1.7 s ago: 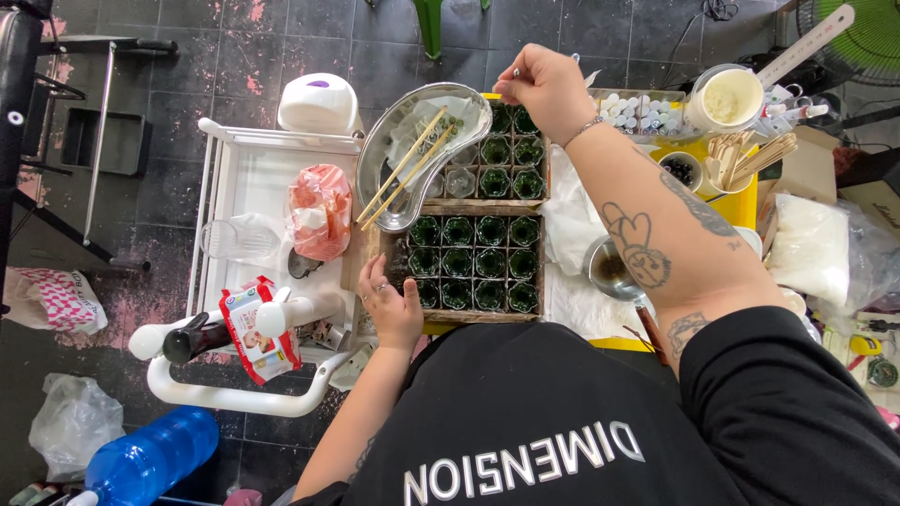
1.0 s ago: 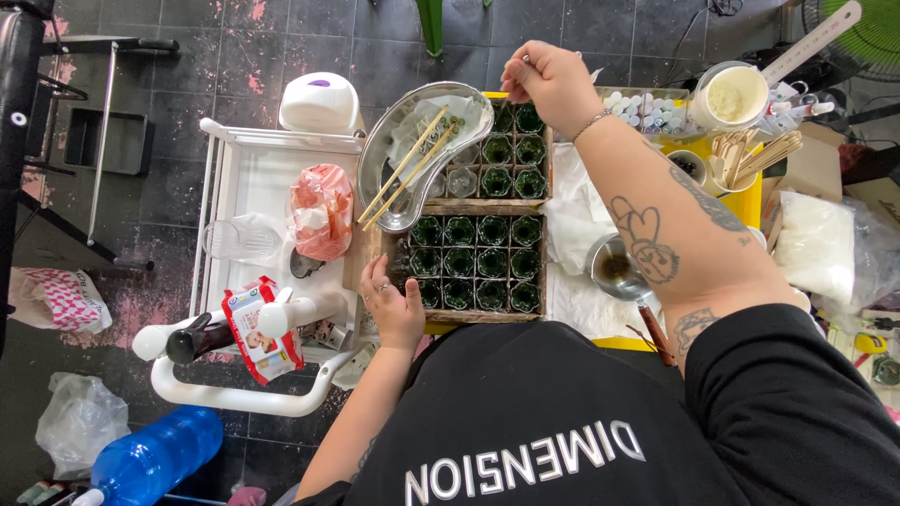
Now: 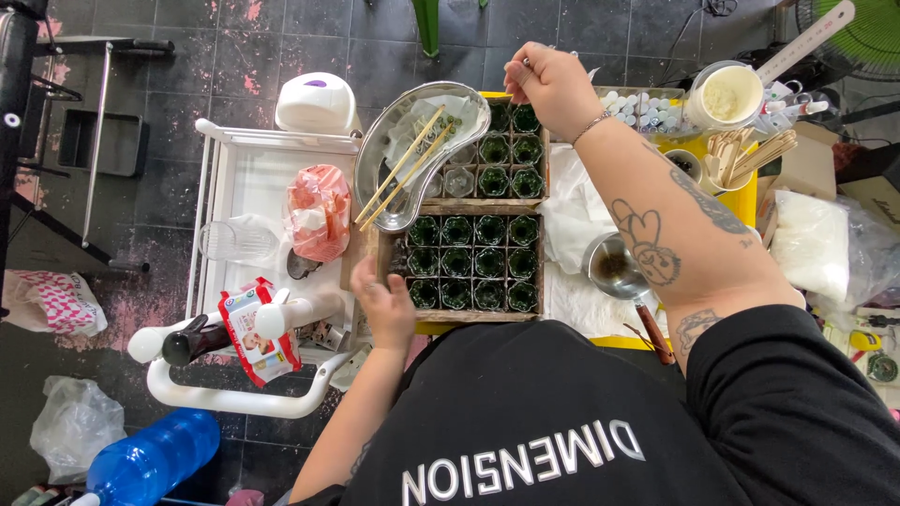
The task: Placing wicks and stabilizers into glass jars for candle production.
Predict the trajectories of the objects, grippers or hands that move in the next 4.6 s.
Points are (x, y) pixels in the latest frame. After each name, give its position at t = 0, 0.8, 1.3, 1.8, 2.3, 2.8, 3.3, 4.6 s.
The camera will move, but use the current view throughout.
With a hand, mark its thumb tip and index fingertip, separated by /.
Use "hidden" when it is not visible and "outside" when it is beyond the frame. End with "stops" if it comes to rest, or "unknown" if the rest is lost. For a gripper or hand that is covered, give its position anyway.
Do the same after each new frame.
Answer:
thin metal tweezers: (522, 69) (528, 68) (525, 74) (531, 75) (526, 77) (529, 71) (528, 74) (533, 116)
left hand: (396, 275)/(371, 257) (364, 198)/(364, 185) (398, 210)/(388, 198) (393, 202)/(388, 194) (368, 243)/(355, 231) (398, 263)/(379, 251) (391, 263)/(373, 249) (389, 261)/(375, 248)
right hand: (509, 65)/(512, 80) (512, 66)/(516, 81) (511, 74)/(514, 87) (518, 74)/(519, 88) (512, 79)/(515, 89) (518, 71)/(518, 84) (516, 74)/(516, 87) (520, 116)/(521, 129)

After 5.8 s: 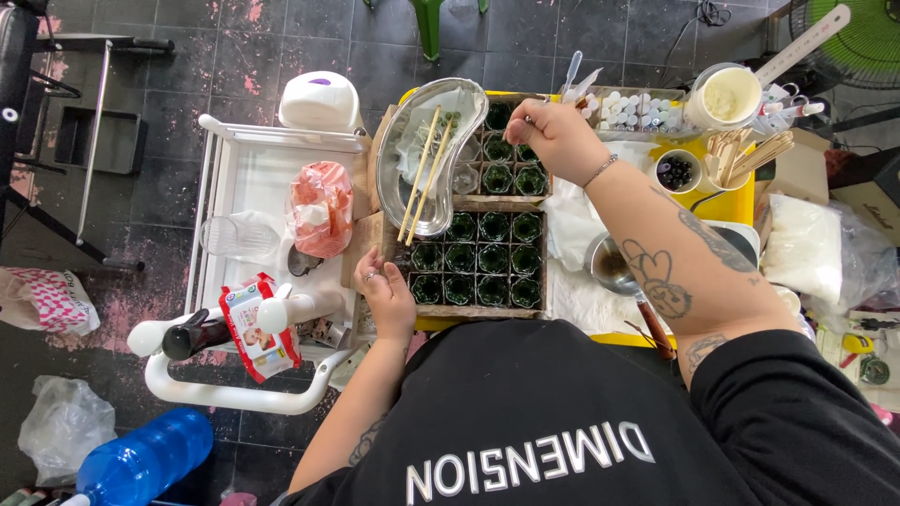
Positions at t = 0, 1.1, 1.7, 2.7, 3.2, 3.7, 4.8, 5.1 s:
thin metal tweezers: (523, 124) (534, 118) (532, 104) (521, 111) (524, 103) (524, 110) (534, 111) (538, 113)
right hand: (512, 125)/(515, 134) (523, 118)/(522, 130) (520, 104)/(523, 115) (509, 114)/(514, 126) (511, 106)/(516, 117) (513, 113)/(513, 124) (520, 109)/(520, 122) (525, 113)/(527, 124)

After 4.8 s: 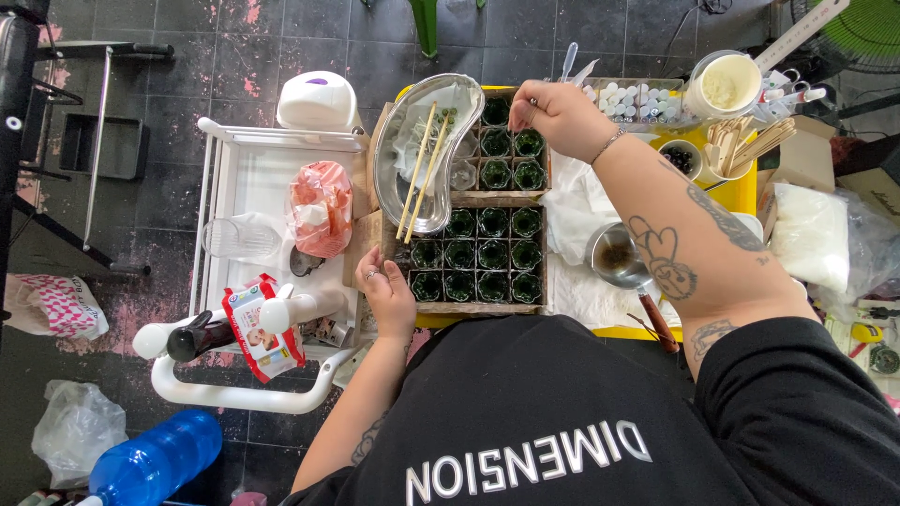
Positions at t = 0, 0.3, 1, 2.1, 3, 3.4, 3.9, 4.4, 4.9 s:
thin metal tweezers: (530, 107) (534, 109) (570, 124) (578, 137) (577, 131) (573, 132) (576, 123) stops
right hand: (516, 106)/(517, 118) (521, 109)/(523, 121) (561, 123)/(562, 137) (583, 128)/(575, 139) (583, 118)/(576, 132) (573, 123)/(571, 137) (583, 107)/(579, 124) (577, 117)/(575, 135) (578, 111)/(578, 124)

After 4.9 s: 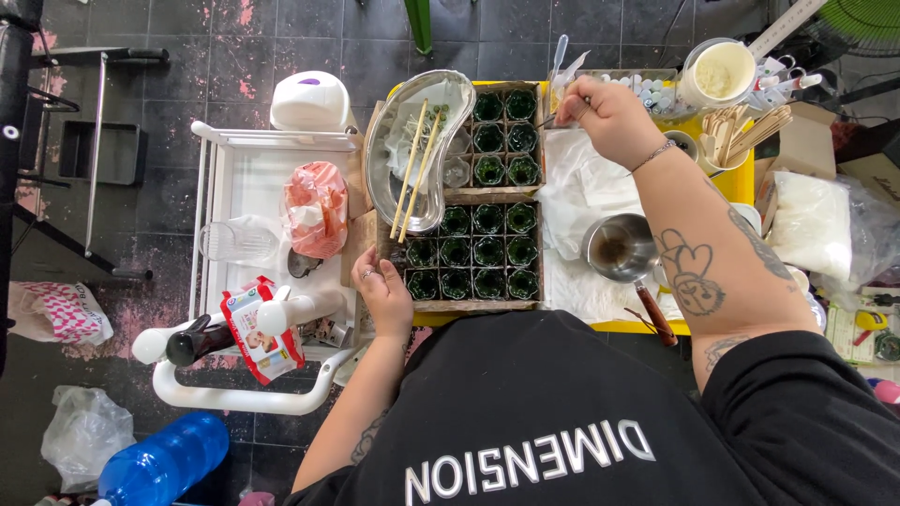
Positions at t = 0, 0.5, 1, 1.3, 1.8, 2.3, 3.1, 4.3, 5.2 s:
thin metal tweezers: (561, 115) (553, 118) (555, 117) (557, 117) (560, 121) (557, 111) (557, 123) (575, 128) (568, 102)
right hand: (567, 101)/(568, 115) (552, 112)/(552, 125) (555, 108)/(557, 120) (558, 105)/(557, 119) (562, 109)/(562, 123) (559, 95)/(561, 109) (557, 117)/(559, 128) (597, 114)/(594, 126) (587, 78)/(583, 89)

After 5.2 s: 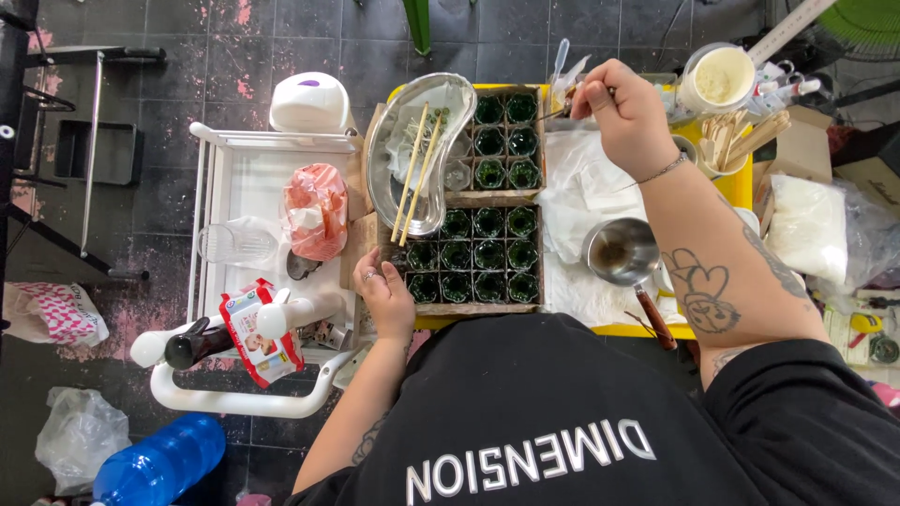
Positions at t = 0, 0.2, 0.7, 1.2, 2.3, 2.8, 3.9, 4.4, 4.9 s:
thin metal tweezers: (570, 108) (543, 94) (530, 92) (517, 94) (538, 168) (530, 175) (525, 167) (524, 155) (529, 147)
right hand: (588, 85)/(585, 96) (549, 75)/(543, 88) (524, 80)/(527, 93) (512, 88)/(516, 100) (530, 170)/(530, 174) (521, 173)/(522, 179) (518, 167)/(518, 173) (516, 154)/(518, 162) (519, 144)/(522, 151)

